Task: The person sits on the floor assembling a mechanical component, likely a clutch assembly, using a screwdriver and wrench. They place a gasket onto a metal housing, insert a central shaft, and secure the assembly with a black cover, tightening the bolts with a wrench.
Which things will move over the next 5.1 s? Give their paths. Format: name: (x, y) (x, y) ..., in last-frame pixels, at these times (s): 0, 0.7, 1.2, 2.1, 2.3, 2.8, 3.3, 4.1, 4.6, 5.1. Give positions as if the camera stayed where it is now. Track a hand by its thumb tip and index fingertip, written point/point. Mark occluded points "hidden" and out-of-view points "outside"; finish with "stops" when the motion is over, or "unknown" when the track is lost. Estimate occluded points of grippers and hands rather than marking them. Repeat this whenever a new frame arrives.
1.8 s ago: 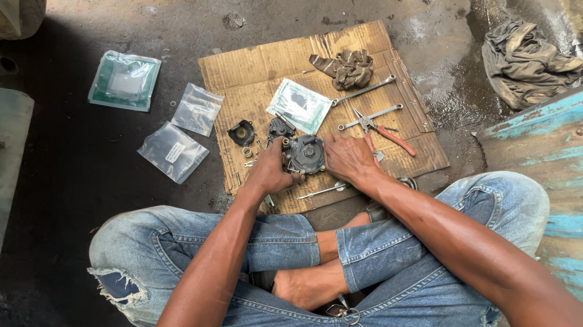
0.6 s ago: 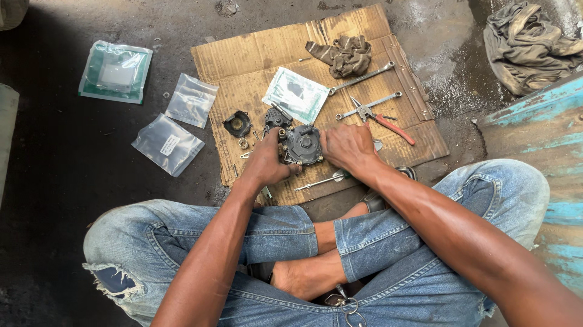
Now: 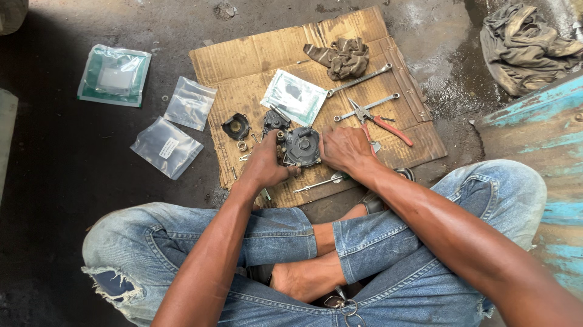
small silver open-end wrench: hidden hidden hidden (339, 127) (339, 127) (339, 138) (341, 136) (337, 146) (330, 162) (336, 146)
right hand: (321, 134)/(332, 141) (323, 135)/(333, 140) (324, 135)/(335, 143) (347, 93)/(338, 92) (349, 94)/(341, 92) (338, 125)/(335, 124) (340, 125)/(345, 127) (333, 144)/(348, 161) (322, 149)/(322, 165) (335, 142)/(338, 153)

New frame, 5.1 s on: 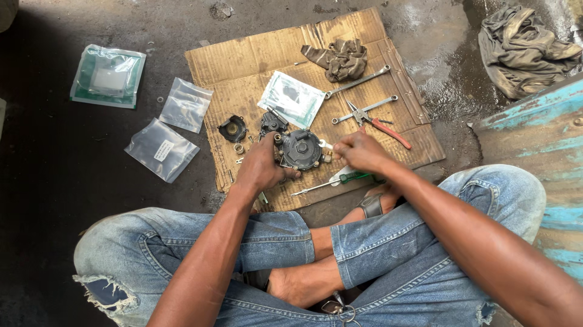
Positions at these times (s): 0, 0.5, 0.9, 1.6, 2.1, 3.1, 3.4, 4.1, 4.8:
metal housing with round black cover: (301, 149) (301, 150) (301, 150) (300, 151) (299, 150) (291, 151) (289, 148) (293, 144) (292, 143)
small silver open-end wrench: (333, 148) (334, 139) (332, 142) (328, 149) (326, 152) (327, 144) (318, 154) (321, 150) (317, 156)
left hand: (300, 179)/(274, 135) (306, 182)/(274, 134) (306, 178)/(278, 130) (306, 175)/(277, 139) (306, 179)/(277, 133) (285, 184)/(282, 158) (291, 188)/(287, 132) (303, 179)/(290, 134) (302, 178)/(288, 133)
right hand: (333, 144)/(336, 155) (332, 135)/(339, 131) (331, 141)/(338, 137) (325, 145)/(336, 155) (325, 140)/(334, 165) (320, 143)/(327, 151) (310, 155)/(319, 160) (312, 154)/(317, 148) (312, 158)/(324, 152)

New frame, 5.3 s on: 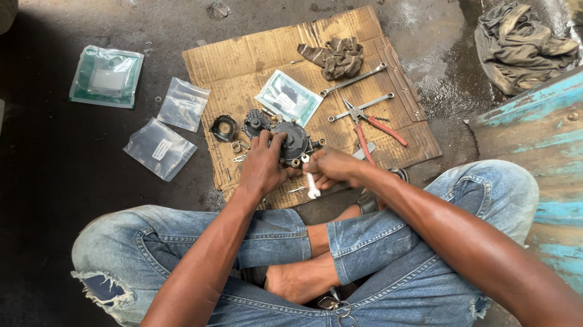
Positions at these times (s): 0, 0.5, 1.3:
small silver open-end wrench: (310, 177) (314, 157) hidden
right hand: (305, 164)/(308, 175) (302, 160)/(311, 158) (297, 154)/(311, 151)

